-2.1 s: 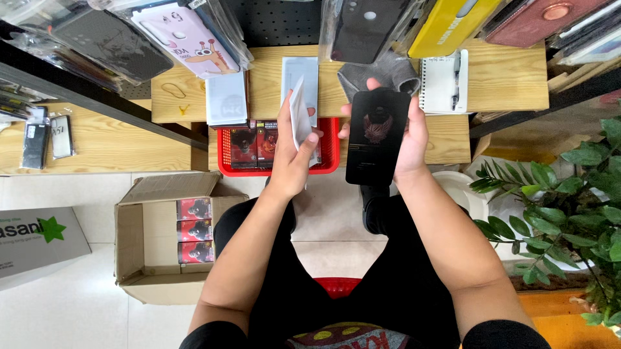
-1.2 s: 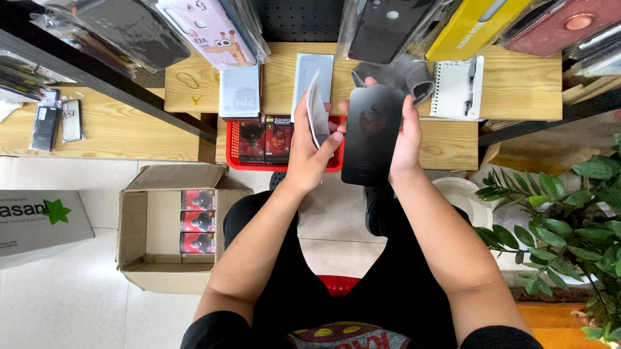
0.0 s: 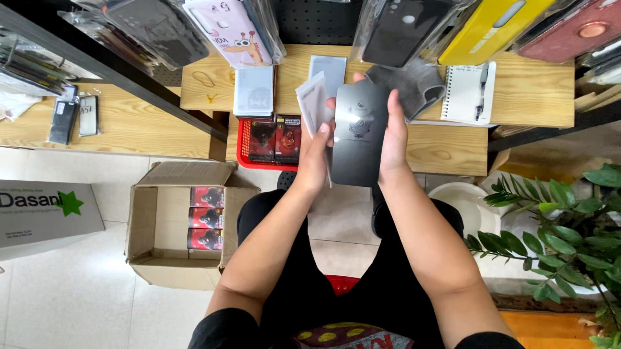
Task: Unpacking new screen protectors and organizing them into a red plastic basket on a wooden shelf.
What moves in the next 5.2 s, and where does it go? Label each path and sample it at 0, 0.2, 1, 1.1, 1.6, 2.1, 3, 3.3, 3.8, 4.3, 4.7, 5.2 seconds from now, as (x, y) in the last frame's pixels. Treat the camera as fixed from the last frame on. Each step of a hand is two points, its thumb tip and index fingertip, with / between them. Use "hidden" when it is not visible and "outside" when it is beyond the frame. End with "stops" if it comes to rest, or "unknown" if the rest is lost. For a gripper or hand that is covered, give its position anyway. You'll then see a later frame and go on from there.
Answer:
black glass screen protector: (359, 134) (363, 132) (366, 133) (368, 139) (421, 137) (403, 151) (432, 138) (439, 137) (401, 171) (404, 166) (441, 141) (431, 146)
white paper sleeve: (313, 111) (316, 113) (347, 145) (345, 155) (356, 156) (353, 151) (352, 158) (357, 172) (350, 165) (346, 169) (360, 168) (363, 193)
left hand: (327, 125)/(329, 107) (329, 122)/(328, 99) (355, 144)/(367, 122) (342, 134)/(384, 144) (345, 143)/(363, 147) (352, 152)/(359, 155) (352, 144)/(343, 153) (363, 161)/(354, 167) (358, 145)/(353, 148) (362, 149)/(358, 148) (364, 158)/(361, 161) (380, 180)/(376, 185)
right hand: (394, 93)/(354, 76) (401, 94)/(361, 73) (394, 108)/(398, 76) (419, 104)/(400, 69) (495, 97)/(442, 61) (434, 120)/(405, 79) (504, 98)/(451, 69) (513, 96)/(458, 67) (396, 138)/(370, 115) (401, 131)/(378, 107) (515, 101)/(456, 70) (494, 107)/(435, 84)

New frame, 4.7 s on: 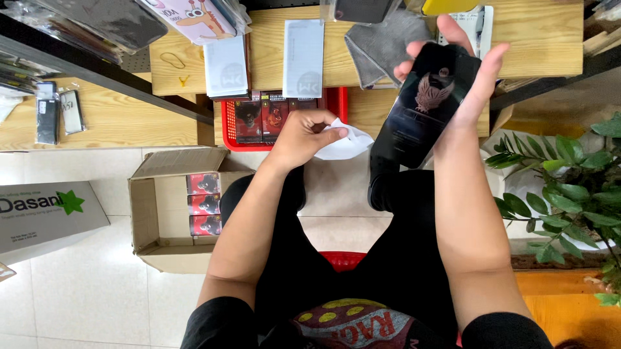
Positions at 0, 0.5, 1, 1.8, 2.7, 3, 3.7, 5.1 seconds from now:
black glass screen protector: (427, 105) (416, 111) (395, 108) hidden hidden hidden hidden hidden
white paper sleeve: (343, 142) (349, 169) (370, 164) (331, 140) (325, 125) (331, 100) (231, 65) (224, 69)
white paper sleeve: (304, 58) (304, 58) (304, 58) (304, 58) (304, 58) (304, 58) (303, 59) (295, 93)
left hand: (347, 132)/(344, 135) (366, 154)/(362, 159) (369, 141)/(371, 145) (332, 103)/(333, 111) (317, 101)/(308, 90) (322, 112)/(312, 90) (245, 56)/(210, 48) (261, 71)/(317, 60)
right hand: (506, 50)/(440, 20) (482, 59)/(417, 39) (451, 68)/(399, 54) (341, 121)/(335, 98) (326, 129)/(328, 132) (326, 96)/(328, 100) (310, 117)/(301, 85) (306, 139)/(307, 109)

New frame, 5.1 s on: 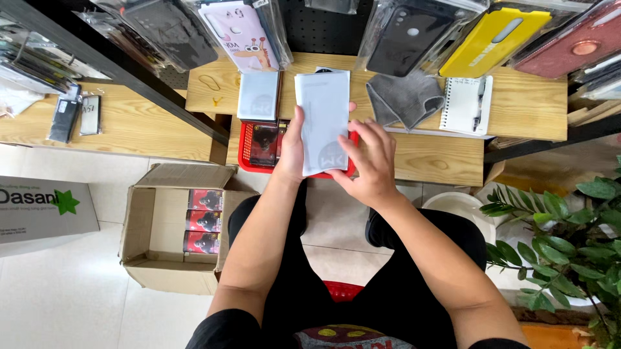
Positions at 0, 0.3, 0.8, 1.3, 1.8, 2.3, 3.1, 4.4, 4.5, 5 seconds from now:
white paper sleeve: (323, 123) (329, 123) (334, 132) (373, 181) (380, 184) (376, 185) (361, 170) (335, 136) (323, 129) (337, 138)
black glass screen protector: hidden (331, 70) (342, 74) (403, 130) (427, 120) (414, 124) (400, 146) (338, 133) (326, 125) (340, 137)
left hand: (302, 100)/(348, 97) (312, 107)/(357, 102) (311, 109)/(360, 119) (354, 145)/(400, 172) (364, 165)/(405, 188) (363, 169)/(406, 169) (350, 150)/(377, 160) (310, 123)/(350, 120) (297, 111)/(350, 108) (313, 121)/(356, 118)
right hand: (327, 164)/(337, 137) (330, 158)/(350, 127) (341, 167)/(375, 103) (440, 149)/(396, 100) (477, 127)/(432, 78) (451, 131)/(414, 90) (461, 112)/(424, 86) (345, 189)/(330, 151) (332, 203)/(316, 168) (337, 195)/(321, 158)

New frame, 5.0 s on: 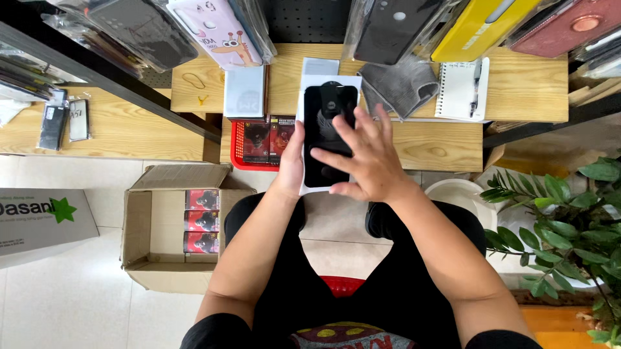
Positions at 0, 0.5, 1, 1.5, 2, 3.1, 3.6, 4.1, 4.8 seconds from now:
white paper sleeve: (326, 135) (344, 147) (343, 142) (313, 127) (288, 117) (340, 146) (344, 145) (339, 141) (333, 140)
black glass screen protector: (329, 134) (352, 149) (346, 143) (315, 126) (290, 117) (346, 148) (346, 148) (343, 144) (336, 140)
left hand: (299, 118)/(345, 113) (334, 136)/(355, 127) (328, 134)/(353, 123) (285, 110)/(336, 106) (260, 106)/(308, 95) (330, 127)/(357, 121) (333, 136)/(359, 129) (318, 127)/(355, 124) (311, 117)/(351, 122)
right hand: (328, 194)/(310, 156) (348, 162)/(346, 109) (359, 144)/(367, 90) (306, 198)/(293, 160) (320, 208)/(302, 176) (340, 173)/(333, 127) (362, 147)/(363, 98) (363, 145)/(371, 91) (367, 130)/(361, 87)

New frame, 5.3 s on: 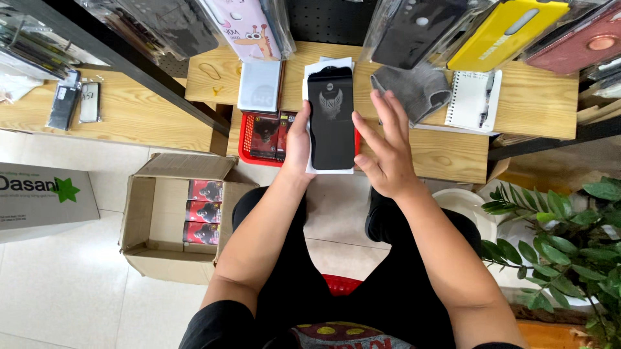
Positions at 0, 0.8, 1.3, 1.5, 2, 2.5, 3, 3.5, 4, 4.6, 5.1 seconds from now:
white paper sleeve: (329, 117) (315, 119) (318, 115) (317, 115) (324, 117) (323, 125) (347, 139) (368, 147) (376, 149) (329, 127) (333, 125)
black glass screen protector: (331, 117) (318, 119) (321, 114) (320, 114) (334, 123) (336, 124) (359, 141) (375, 152) (386, 156) (407, 157) (401, 154)
left hand: (310, 104)/(339, 104) (288, 99)/(333, 91) (287, 97)/(335, 88) (291, 100)/(334, 90) (308, 107)/(346, 101) (322, 109)/(331, 97) (354, 133)/(356, 96) (384, 188)/(373, 109) (390, 197)/(385, 113) (346, 129)/(323, 91) (351, 135)/(330, 94)
right hand: (354, 156)/(351, 115) (346, 200)/(350, 156) (350, 191)/(349, 154) (344, 191)/(342, 154) (337, 205)/(327, 171) (349, 212)/(331, 179) (374, 191)/(357, 151) (405, 171)/(390, 124) (393, 150)/(398, 103) (452, 137)/(408, 100) (442, 131)/(406, 99)

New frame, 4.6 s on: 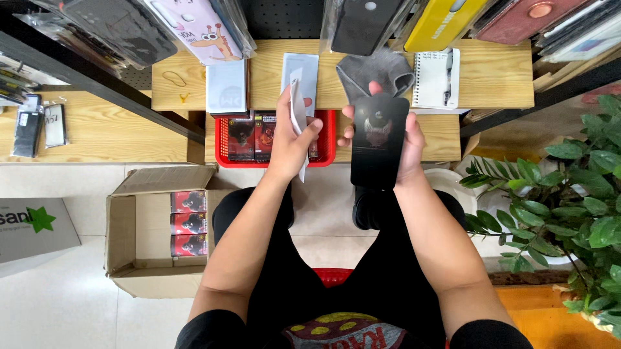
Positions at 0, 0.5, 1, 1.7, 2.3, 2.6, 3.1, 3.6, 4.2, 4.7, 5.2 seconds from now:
white paper sleeve: (299, 121) (303, 119) (304, 119) (306, 120) (327, 140) (324, 146) (299, 131) (303, 137) (320, 145) (324, 145) (319, 141)
black glass screen protector: (377, 142) (372, 139) (370, 141) (368, 135) (343, 131) (341, 138) (314, 120) (310, 123) (327, 138) (333, 140) (327, 137)
left hand: (316, 121)/(289, 86) (322, 127)/(297, 89) (323, 127)/(299, 89) (327, 128)/(303, 88) (343, 120)/(332, 101) (321, 133)/(343, 138) (291, 108)/(327, 104) (281, 99)/(319, 104) (310, 117)/(342, 118) (313, 123)/(340, 120) (307, 117)/(340, 115)
right hand: (416, 116)/(371, 85) (407, 111)/(370, 85) (403, 117)/(366, 89) (398, 104)/(367, 81) (366, 123)/(377, 88) (368, 133)/(375, 89) (309, 196)/(291, 162) (309, 194)/(290, 156) (332, 159)/(315, 119) (330, 143)/(331, 95) (346, 137)/(357, 87)

